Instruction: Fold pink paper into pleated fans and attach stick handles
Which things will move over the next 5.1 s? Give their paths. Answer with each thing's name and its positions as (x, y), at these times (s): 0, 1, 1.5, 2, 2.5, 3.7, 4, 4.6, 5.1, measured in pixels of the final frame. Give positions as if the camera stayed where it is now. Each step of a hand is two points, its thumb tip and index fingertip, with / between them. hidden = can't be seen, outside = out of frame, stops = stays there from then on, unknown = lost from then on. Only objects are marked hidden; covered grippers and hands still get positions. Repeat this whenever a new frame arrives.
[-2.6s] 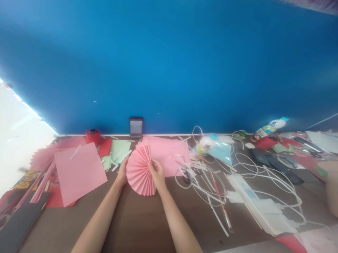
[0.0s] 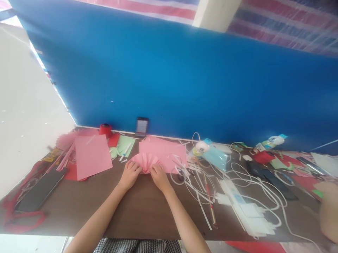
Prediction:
pink pleated paper fan: (145, 163) (145, 164) (145, 163) (146, 163) (146, 163) (144, 161) (144, 160) (149, 152) (147, 153)
left hand: (139, 169)/(142, 168) (138, 170)/(143, 168) (138, 171)/(145, 168) (138, 171)/(143, 168) (138, 171)/(144, 168) (137, 169)/(137, 166) (132, 167)/(133, 167) (137, 170)/(139, 169) (135, 167)/(132, 163)
right hand: (152, 171)/(149, 170) (153, 172)/(149, 170) (153, 172)/(149, 169) (153, 171)/(149, 169) (153, 171)/(149, 169) (147, 170)/(146, 170) (148, 168)/(149, 170) (154, 159)/(152, 160) (151, 159)/(150, 160)

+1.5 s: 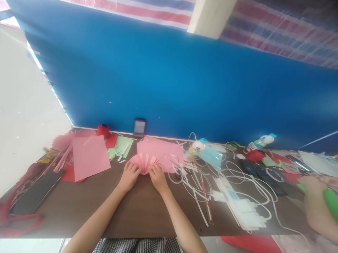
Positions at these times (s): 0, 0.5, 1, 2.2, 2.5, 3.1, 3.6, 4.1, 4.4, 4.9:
pink pleated paper fan: (144, 163) (144, 163) (144, 163) (142, 161) (142, 160) (147, 151) (145, 153) stops
left hand: (136, 171)/(143, 167) (137, 170)/(142, 168) (137, 171)/(142, 168) (135, 169)/(136, 166) (130, 167)/(132, 167) (136, 170)/(137, 168) (133, 167)/(131, 163) (132, 165)/(131, 164) stops
right hand: (151, 171)/(147, 169) (151, 171)/(147, 169) (151, 170)/(147, 168) (146, 170)/(145, 170) (147, 167)/(147, 170) (152, 158)/(150, 160) (150, 158)/(149, 159) (149, 158)/(147, 159) (147, 160)/(146, 162) (147, 162)/(146, 163)

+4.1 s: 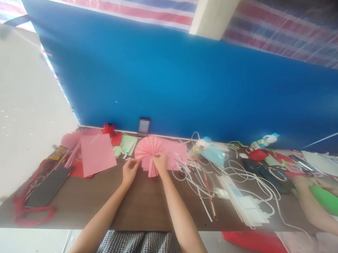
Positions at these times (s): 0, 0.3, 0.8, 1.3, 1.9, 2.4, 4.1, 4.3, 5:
pink pleated paper fan: (150, 150) (149, 151) (150, 152) (151, 152) (152, 154) (153, 154) (152, 163) stops
left hand: (138, 162)/(137, 161) (138, 162)/(137, 160) (137, 161)/(135, 160) (141, 164)/(142, 162) (149, 174)/(149, 168) (149, 176)/(150, 168) (141, 165)/(141, 165) (140, 165)/(140, 166) (138, 165)/(140, 164)

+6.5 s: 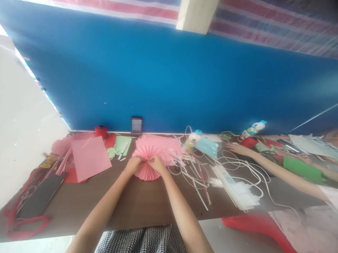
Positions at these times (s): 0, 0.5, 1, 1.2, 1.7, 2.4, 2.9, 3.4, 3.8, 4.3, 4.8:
pink pleated paper fan: (147, 162) (148, 162) (148, 162) (148, 162) (145, 164) (144, 165) (147, 165) (147, 172) stops
right hand: (149, 162)/(148, 165) (151, 162)/(149, 165) (152, 163)/(150, 167) (152, 163)/(150, 167) (150, 164)/(150, 168) (148, 165)/(148, 170) (152, 162)/(146, 163) (155, 164)/(147, 159) (154, 165)/(148, 158) (154, 163)/(152, 165) (156, 166)/(154, 168)

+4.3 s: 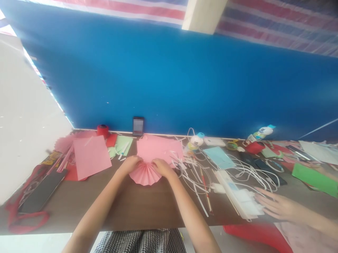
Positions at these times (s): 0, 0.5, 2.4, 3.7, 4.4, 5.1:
pink pleated paper fan: (145, 173) (145, 174) (144, 175) (136, 173) stops
red thread spool: (102, 131) (102, 131) (102, 131) (105, 129) (126, 141) (110, 152)
left hand: (140, 162)/(143, 163) (139, 162)/(140, 164) (131, 166)/(133, 170) (111, 131)/(103, 128) (124, 139)/(124, 135) (101, 145)/(115, 142)
right hand: (154, 165)/(152, 166) (156, 167)/(154, 169) (158, 168)/(155, 171) (154, 159)/(150, 159) (143, 154)/(142, 147) (126, 160)/(124, 163)

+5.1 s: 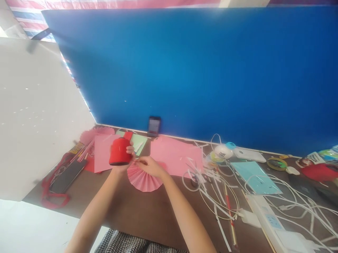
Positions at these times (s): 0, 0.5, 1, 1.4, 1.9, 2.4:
red thread spool: (120, 153) (123, 152) (126, 152) (127, 148) (136, 146) (134, 146)
left hand: (114, 144)/(127, 143) (118, 145)/(133, 145) (123, 144)/(135, 147) (126, 149)/(132, 143) (138, 149)/(135, 138) (135, 146)/(134, 138)
right hand: (136, 163)/(134, 166) (155, 157)/(153, 161) (172, 156)/(171, 159) (180, 158)/(180, 161) (202, 167)/(202, 170) (209, 173)/(209, 176)

